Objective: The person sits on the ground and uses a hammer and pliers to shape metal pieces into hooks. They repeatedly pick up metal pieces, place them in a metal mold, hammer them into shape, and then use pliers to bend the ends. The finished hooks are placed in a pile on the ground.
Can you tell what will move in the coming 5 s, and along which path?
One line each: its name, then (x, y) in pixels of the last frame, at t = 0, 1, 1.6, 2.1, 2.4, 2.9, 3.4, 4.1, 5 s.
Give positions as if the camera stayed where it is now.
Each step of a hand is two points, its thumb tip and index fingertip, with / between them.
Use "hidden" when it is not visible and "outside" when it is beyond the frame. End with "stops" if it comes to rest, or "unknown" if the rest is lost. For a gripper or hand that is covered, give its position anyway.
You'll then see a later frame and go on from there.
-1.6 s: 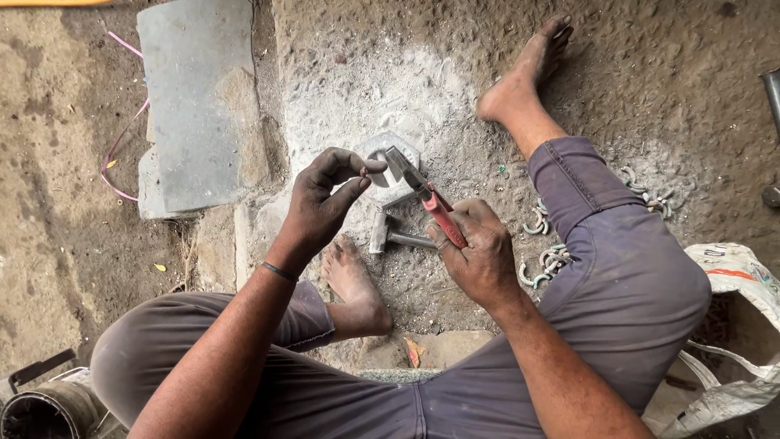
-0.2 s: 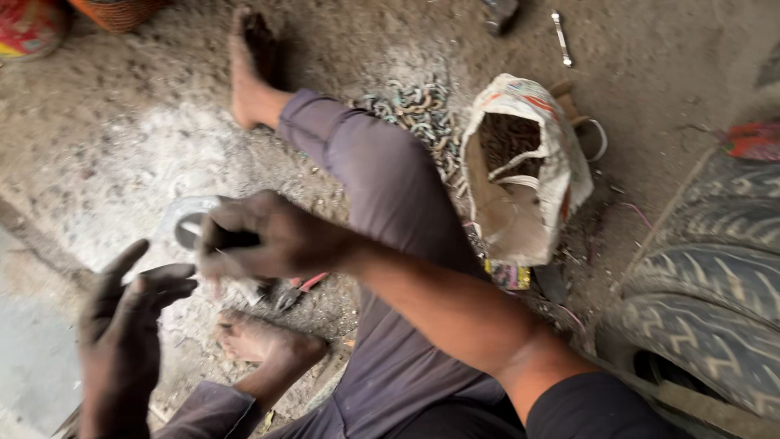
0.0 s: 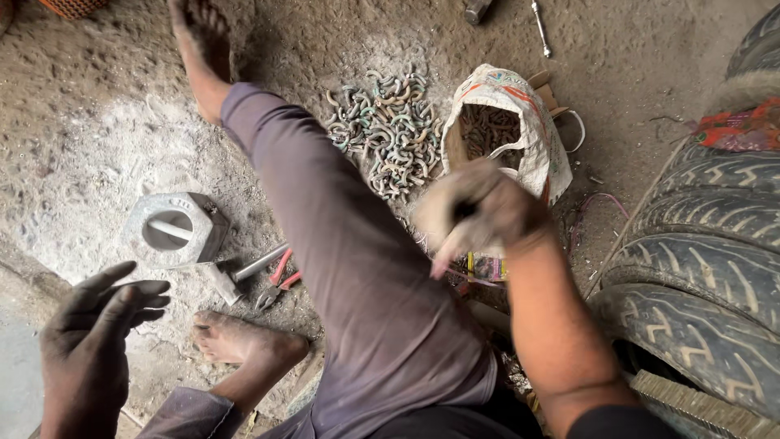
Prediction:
left hand: (127, 290)/(130, 265) (175, 283)/(174, 274) (197, 273)/(195, 265) (196, 282)/(196, 269) (200, 283)/(199, 271) (207, 284)/(203, 270) (191, 277)/(186, 263) (182, 306)/(177, 293) (201, 310)/(198, 301)
right hand: (451, 214)/(445, 213) (404, 135)/(403, 136) (385, 131)/(391, 101) (426, 162)/(427, 157) (409, 129)/(409, 127) (408, 129)/(408, 123) (401, 131)/(406, 128) (398, 142)/(406, 129) (402, 139)/(410, 126)

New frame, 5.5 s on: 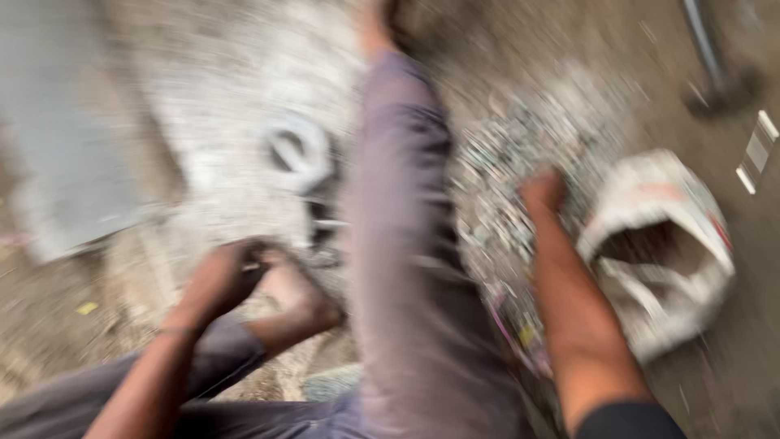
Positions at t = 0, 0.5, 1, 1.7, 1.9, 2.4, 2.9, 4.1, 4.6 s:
small dusty steel hammer: (319, 226) (319, 226) (319, 226) (319, 226) (319, 226) (302, 302) (183, 302) (202, 269) (216, 272)
small curved metal piece: hidden (549, 182) (307, 316) (286, 260) (248, 247) (263, 238) (261, 231) stops
left hand: (267, 265)/(268, 247) (280, 307)/(278, 286) (301, 336)/(300, 323) (270, 259)/(271, 254) (239, 249)/(244, 248) (251, 239)/(252, 237) stops
right hand: (527, 191)/(537, 190) (542, 185)/(546, 179) (309, 304)/(329, 320) (293, 278)/(293, 269) (329, 288)/(339, 281) (354, 287)/(351, 262) (230, 317)/(259, 304) (239, 269)/(271, 274) (249, 268)/(273, 267)

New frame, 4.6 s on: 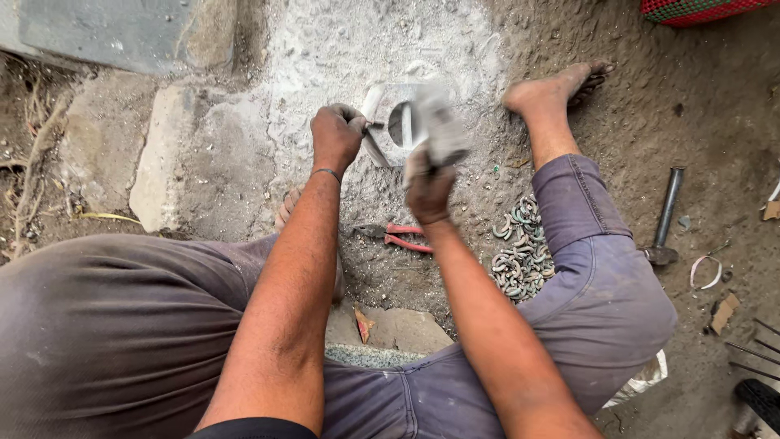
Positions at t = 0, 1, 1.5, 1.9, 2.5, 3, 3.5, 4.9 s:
small dusty steel hammer: (439, 132) (452, 130) (436, 134) (442, 132) (406, 141) (413, 130) (416, 130) (392, 228)
small curved metal piece: (374, 126) (374, 124) (375, 126) (378, 124) (373, 125) (375, 121) (373, 123) (444, 161)
left hand: (362, 119)/(360, 120) (364, 115)/(361, 121) (364, 116)/(360, 121) (365, 114)/(361, 118) (364, 115)/(357, 119) (363, 109)/(356, 117) (364, 112)/(355, 118) (444, 150)/(439, 153)
right hand: (420, 147)/(412, 161) (432, 150)/(423, 162) (415, 150)/(409, 168) (423, 151)/(415, 166) (402, 155)/(401, 178) (402, 146)/(399, 170) (409, 150)/(405, 175) (454, 174)/(451, 162)

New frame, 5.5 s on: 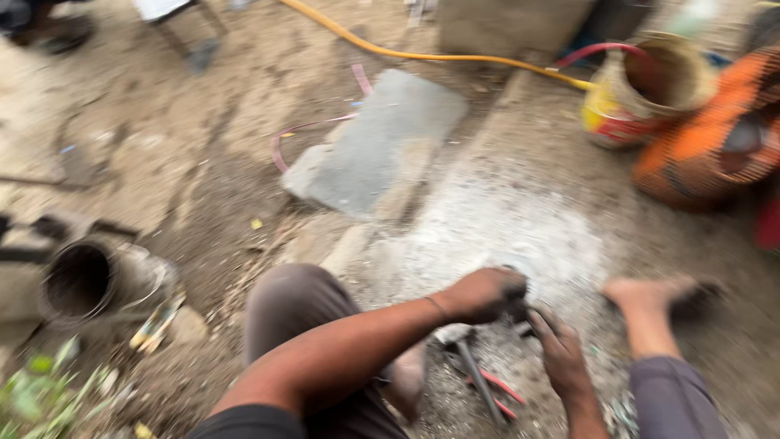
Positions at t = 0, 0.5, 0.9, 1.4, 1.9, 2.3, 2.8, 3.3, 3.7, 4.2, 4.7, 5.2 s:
small curved metal piece: (524, 305) (524, 302) (499, 286) (507, 281) (503, 282) (501, 282) (495, 284) (505, 289) (494, 289) (500, 292) (494, 287) (507, 282)
left hand: (516, 303)/(513, 299) (525, 302)/(515, 300) (503, 278)/(485, 285) (506, 273)/(495, 268) (501, 274)/(492, 266) (503, 276)/(492, 273) (501, 279)/(488, 278) (503, 286)/(489, 282) (498, 287)/(484, 285) (505, 286)/(493, 291) (504, 277)/(488, 275) (501, 284)/(515, 274)
right hand: (532, 317)/(520, 307) (528, 312)/(513, 311) (499, 295)/(506, 293) (503, 287)/(508, 282) (501, 289)/(506, 286) (497, 286)/(503, 286) (492, 286)/(502, 289) (495, 293)/(503, 285) (489, 295)/(492, 299) (498, 295)/(493, 294) (491, 294)/(495, 293) (506, 288)/(515, 284)

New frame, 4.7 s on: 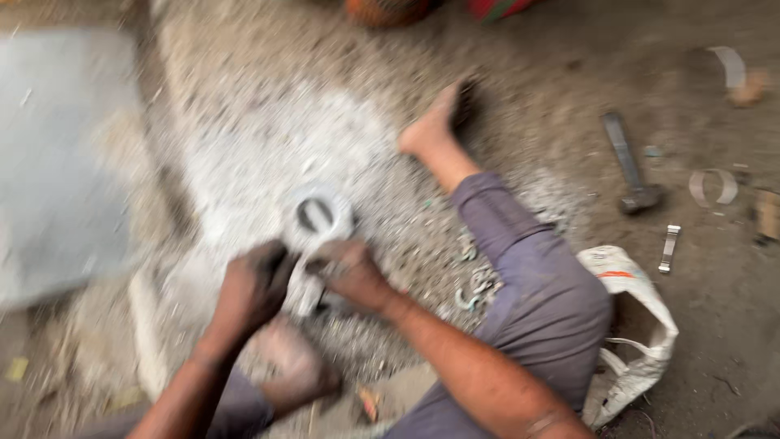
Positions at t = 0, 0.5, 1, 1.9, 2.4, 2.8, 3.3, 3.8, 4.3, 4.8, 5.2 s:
small curved metal piece: (301, 261) (307, 246) (304, 241) (305, 237) (304, 242) (304, 237) (301, 238) (305, 241) stops
left hand: (298, 247)/(283, 258) (300, 256)/(304, 235) (297, 243)/(301, 236) (302, 247)/(297, 236) (304, 248)/(295, 244) (298, 243)/(293, 235) (298, 246)/(295, 240) (302, 247)/(293, 243) (303, 247)/(294, 243) (307, 249)/(299, 246) (308, 250)/(290, 248)
right hand: (304, 268)/(310, 261) (313, 250)/(318, 238) (313, 248)/(311, 238) (319, 235)/(320, 234) (307, 240)/(313, 244) (318, 237)/(321, 238) (311, 234)/(318, 236) (312, 236)/(317, 241) (316, 234)/(325, 242) (314, 234)/(320, 240) (311, 238)/(319, 248)

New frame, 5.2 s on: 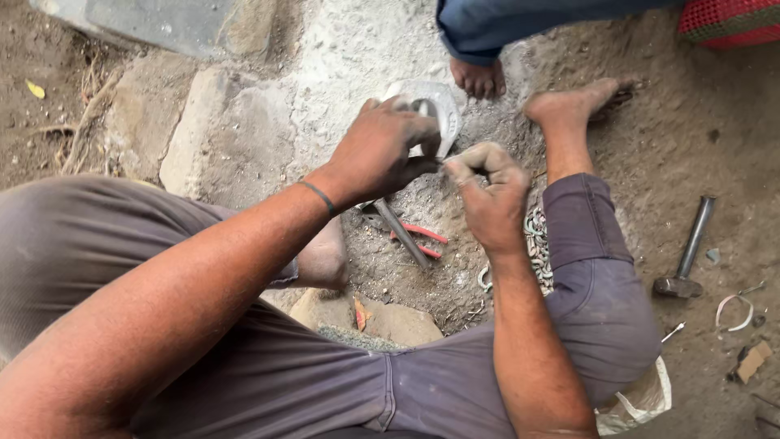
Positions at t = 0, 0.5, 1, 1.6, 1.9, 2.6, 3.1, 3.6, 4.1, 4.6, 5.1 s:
small curved metal piece: (440, 161) (427, 151) (419, 138) (626, 216) (718, 438) hidden hidden hidden hidden hidden hidden
left hand: (435, 170)/(421, 157) (413, 146)/(416, 141) (417, 148)/(430, 97) (379, 149)/(388, 112) (375, 149)/(381, 112) (353, 152)/(354, 125) (370, 156)/(370, 135) (368, 153)/(368, 133) (362, 152)/(362, 133) (379, 153)/(379, 134) (383, 157)/(381, 136)
right hand: (445, 160)/(450, 174) (439, 163)/(440, 157) (424, 145)/(430, 144) (646, 228)/(639, 225) outside (515, 273)/(515, 273) (563, 237)/(589, 239) (524, 223)/(559, 212) (537, 270)/(550, 262) (527, 229)/(537, 229) (560, 226)/(572, 230)

